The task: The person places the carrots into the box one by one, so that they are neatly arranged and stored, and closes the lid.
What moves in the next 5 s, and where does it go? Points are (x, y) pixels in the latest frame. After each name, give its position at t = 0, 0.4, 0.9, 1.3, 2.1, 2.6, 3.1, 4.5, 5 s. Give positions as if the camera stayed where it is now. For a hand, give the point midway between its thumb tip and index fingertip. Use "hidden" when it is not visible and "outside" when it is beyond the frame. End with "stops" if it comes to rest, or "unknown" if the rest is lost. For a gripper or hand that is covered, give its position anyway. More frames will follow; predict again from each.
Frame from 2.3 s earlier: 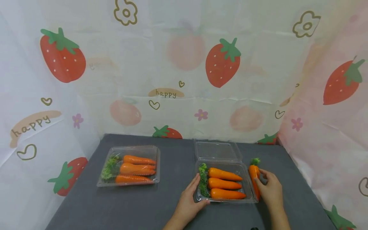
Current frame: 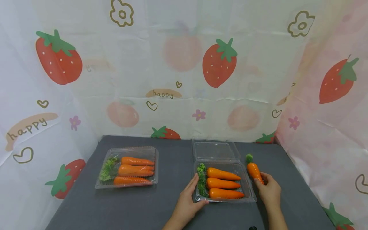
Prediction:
orange carrot with green top: (255, 172) (256, 170) (255, 166) (253, 163) (244, 162) (238, 165) (231, 171) (221, 184) (221, 185)
right hand: (251, 171) (252, 169) (252, 165) (250, 162) (242, 160) (236, 162) (230, 167) (221, 177) (220, 180)

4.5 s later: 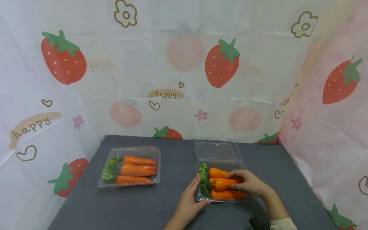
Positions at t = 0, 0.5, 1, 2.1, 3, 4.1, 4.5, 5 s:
left hand: (202, 182) (202, 182) (203, 182) (198, 178) (190, 163) (193, 156) stops
right hand: (223, 177) (222, 180) (223, 180) (230, 173) (242, 162) (240, 160) stops

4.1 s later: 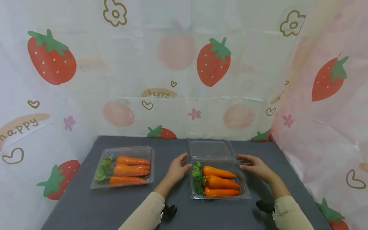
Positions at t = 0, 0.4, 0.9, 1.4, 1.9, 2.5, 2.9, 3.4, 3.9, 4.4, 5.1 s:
clear plastic clamshell box: (217, 173) (217, 173) (217, 173) (217, 173) (218, 171) (218, 170) (218, 172) (219, 175) (219, 178) (221, 180) (222, 183)
right hand: (233, 158) (231, 159) (231, 158) (231, 157) (232, 156) (234, 154) (236, 153) (240, 155) (236, 161) (237, 165) (242, 164)

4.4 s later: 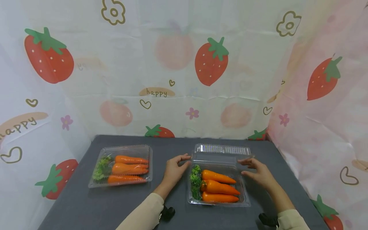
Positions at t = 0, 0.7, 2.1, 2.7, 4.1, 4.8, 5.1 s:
clear plastic clamshell box: (219, 178) (219, 181) (219, 180) (215, 171) (212, 169) stops
left hand: (189, 156) (189, 157) (189, 161) (186, 156) (185, 165) (185, 171) (186, 173)
right hand: (234, 163) (240, 162) (235, 165) (232, 159) (233, 167) (233, 174) (233, 174)

